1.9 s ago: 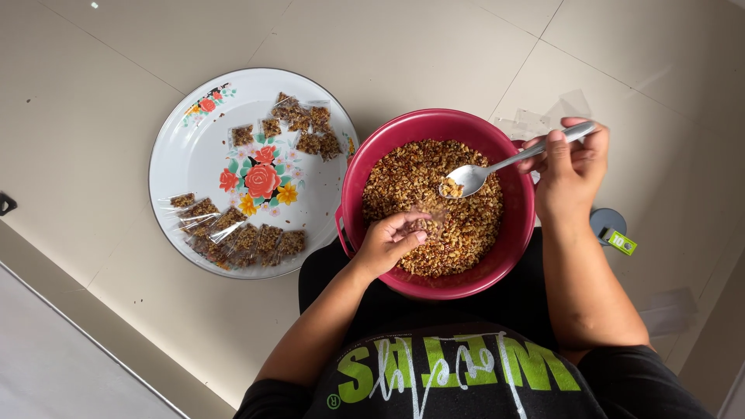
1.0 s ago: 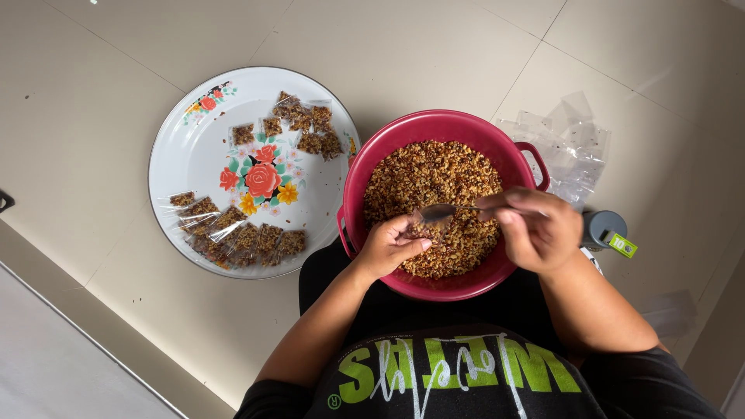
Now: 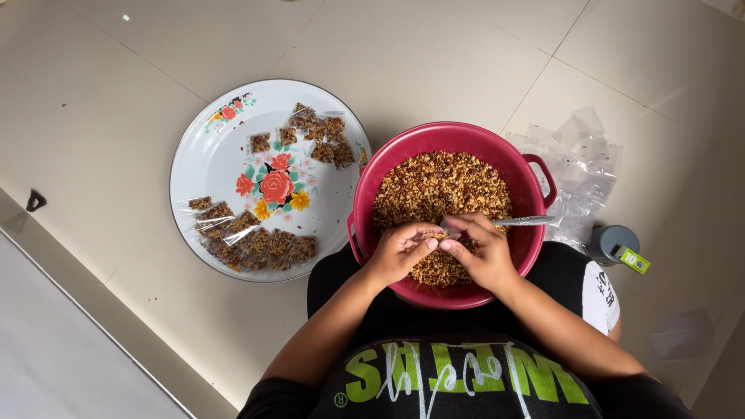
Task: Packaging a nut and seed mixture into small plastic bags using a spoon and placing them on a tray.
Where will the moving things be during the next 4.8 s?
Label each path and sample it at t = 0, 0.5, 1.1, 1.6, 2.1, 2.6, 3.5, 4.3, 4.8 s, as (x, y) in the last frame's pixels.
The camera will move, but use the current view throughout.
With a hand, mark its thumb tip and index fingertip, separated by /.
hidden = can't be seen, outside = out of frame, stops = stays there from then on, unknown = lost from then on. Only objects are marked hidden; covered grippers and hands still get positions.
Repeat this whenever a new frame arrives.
left hand: (433, 243)/(441, 232) (439, 250)/(440, 244) (439, 253)/(442, 244) (434, 249)/(433, 247) (433, 245)/(432, 242) (433, 240)/(433, 235) (427, 238)/(430, 236) (434, 236)/(438, 231) (431, 232)/(434, 227)
right hand: (442, 246)/(447, 220) (445, 246)/(449, 248) (448, 246)/(453, 251) (442, 252)/(445, 249) (436, 253)/(444, 240) (434, 257)/(441, 247) (438, 263)/(438, 249) (446, 246)/(440, 245) (443, 252)/(435, 246)

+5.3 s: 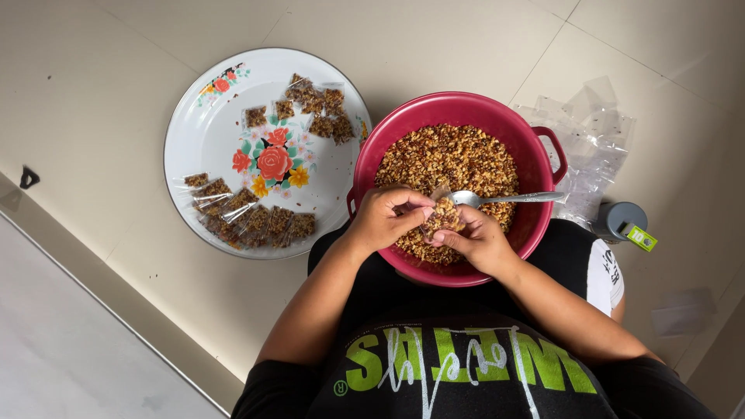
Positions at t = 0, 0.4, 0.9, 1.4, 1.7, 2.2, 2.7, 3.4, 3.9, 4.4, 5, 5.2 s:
small clear plastic bag: (442, 213) (310, 189) (315, 219) (321, 214) stops
small clear plastic bag: hidden hidden hidden hidden hidden hidden (671, 162) (478, 211) (463, 224) (454, 234) (458, 231) (450, 218)
left hand: (426, 209)/(427, 203) (300, 191)/(301, 185) (317, 222)/(316, 221) (317, 239)/(329, 216) (314, 228)/(323, 216) (320, 216)/(325, 205) (346, 207)/(351, 196) (466, 197)/(469, 177) (468, 200)/(469, 198) (464, 205)/(459, 215) (470, 250)/(473, 225) (463, 235)/(460, 207)
right hand: (437, 238)/(436, 217) (466, 234)/(466, 216) (465, 238)/(468, 239) (610, 153)/(614, 144) (558, 206)/(563, 177) (604, 202)/(585, 165) (663, 176)/(680, 167) (492, 217)/(500, 193) (479, 211)/(474, 189) (480, 230)/(468, 225) (475, 234)/(465, 232) (510, 206)/(510, 194)

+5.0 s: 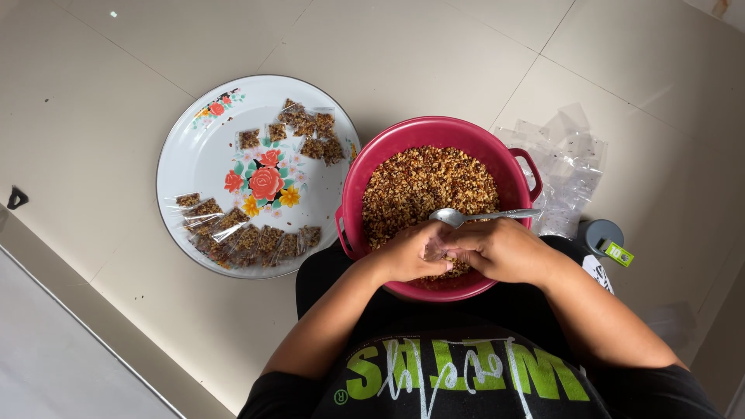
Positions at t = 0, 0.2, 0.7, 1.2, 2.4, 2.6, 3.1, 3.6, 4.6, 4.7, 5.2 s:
metal spoon: (484, 215) (484, 215) (480, 231) (489, 225) (494, 184) (511, 184) (503, 201) (502, 206) (481, 206) (483, 210) (499, 176)
small clear plastic bag: (435, 248) (429, 236) (410, 221) (409, 221) (414, 221) (421, 224) (420, 229) (425, 229) (433, 224) (434, 228) (416, 207)
left hand: (448, 266)/(450, 242) (442, 253)/(438, 225) (433, 234)/(420, 204) (431, 232)/(417, 204) (435, 238)/(422, 203) (437, 241)/(425, 205) (440, 246)/(425, 205) (439, 246)/(427, 206) (434, 247)/(429, 210) (430, 244)/(431, 226) (428, 232)/(418, 197)
right hand: (450, 250)/(441, 248) (482, 224)/(482, 212) (520, 228)/(539, 214) (519, 242)/(525, 233) (524, 165)/(522, 161) (551, 169)/(552, 161) (539, 185)/(542, 178) (537, 193)/(539, 185) (506, 208)/(507, 200) (508, 213)/(508, 205) (531, 168)/(531, 163)

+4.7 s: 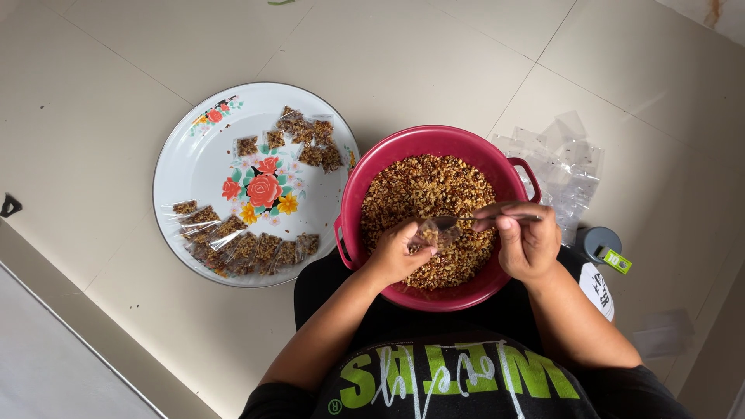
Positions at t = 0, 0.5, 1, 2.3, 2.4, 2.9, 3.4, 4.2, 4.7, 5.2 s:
metal spoon: (483, 218) (498, 183) (478, 203) (473, 198) (473, 198) (473, 198) (473, 198) (473, 198) (475, 204) (482, 200)
small clear plastic bag: (433, 234) (415, 213) (420, 221) (425, 246) (421, 256) (415, 262) (417, 247) (419, 241) (413, 232) (405, 226)
left hand: (429, 251)/(430, 232) (427, 239)/(417, 204) (427, 234)/(425, 219) (422, 234)/(423, 235) (423, 236)/(426, 237) (417, 232)/(422, 232) (415, 233)/(425, 229) (434, 261)/(434, 233) (433, 250)/(424, 215) (424, 239)/(413, 209)
right hand: (508, 220)/(508, 213) (529, 174)/(530, 170) (493, 183)/(493, 181) (445, 249)/(438, 246) (442, 248)/(432, 242) (429, 243)/(432, 234) (432, 247)/(434, 248) (466, 220)/(468, 224) (492, 209)/(500, 197) (507, 192)/(511, 188)

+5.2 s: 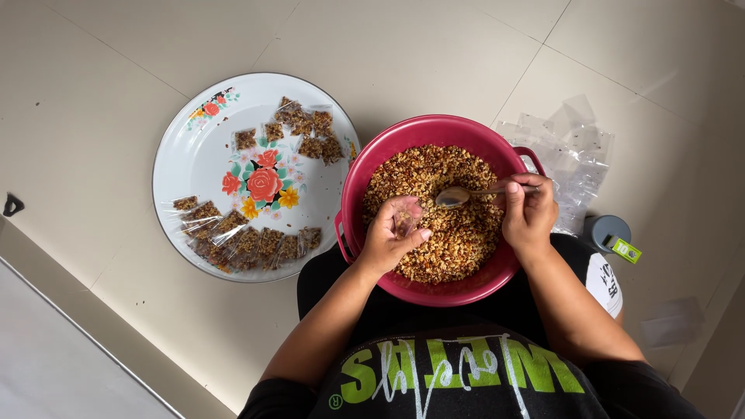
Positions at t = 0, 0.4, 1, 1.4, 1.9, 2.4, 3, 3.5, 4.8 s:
metal spoon: (488, 192) (486, 199) (525, 199) (519, 207) (514, 210) (520, 206) (470, 200) (515, 174) (513, 181)
small clear plastic bag: (407, 220) (411, 221) (424, 229) (424, 229) (428, 226) (407, 215) (398, 200) (422, 225) (428, 235)
left hand: (428, 233)/(416, 202) (430, 235)/(418, 202) (437, 245)/(429, 208) (438, 245)/(427, 210) (438, 245)/(427, 210) (423, 230)/(410, 206) (419, 227)/(416, 200) (435, 246)/(437, 226) (440, 257)/(443, 235)
right hand: (513, 183)/(518, 178) (514, 176)/(516, 174) (581, 175)/(583, 176) (557, 188)/(565, 185) (549, 194)/(559, 187) (567, 213)/(577, 195) (493, 179)/(489, 180) (556, 149)/(553, 148) (556, 156)/(557, 148)

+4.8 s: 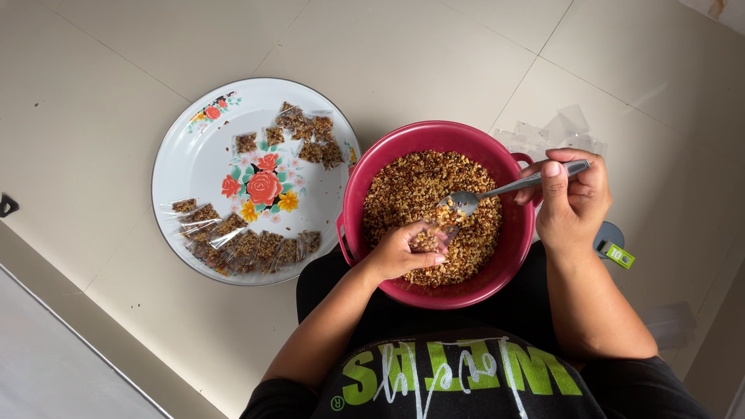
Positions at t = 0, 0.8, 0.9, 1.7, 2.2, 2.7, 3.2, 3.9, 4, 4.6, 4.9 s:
metal spoon: (512, 186) (515, 206) stops
small clear plastic bag: (428, 239) (424, 234) (425, 234) (430, 240) (426, 240) (434, 228) stops
left hand: (441, 260)/(443, 238) (437, 247)/(442, 221) (437, 247)/(442, 220) (441, 253)/(448, 231) (442, 251)/(448, 232) (442, 242)/(446, 234) (437, 249)/(437, 242) (439, 247)/(433, 227) (434, 235)/(434, 228) (437, 242)/(440, 231) (437, 242)/(439, 234)
right hand: (554, 161)/(555, 154) (542, 182)/(552, 175) (543, 185)/(551, 180) (480, 206)/(459, 216) (444, 242)/(441, 234) (443, 234)/(455, 234) (449, 227)/(457, 225) (443, 224)/(445, 217) (443, 228)/(444, 220) (446, 220)/(445, 222) (445, 226)/(441, 221)

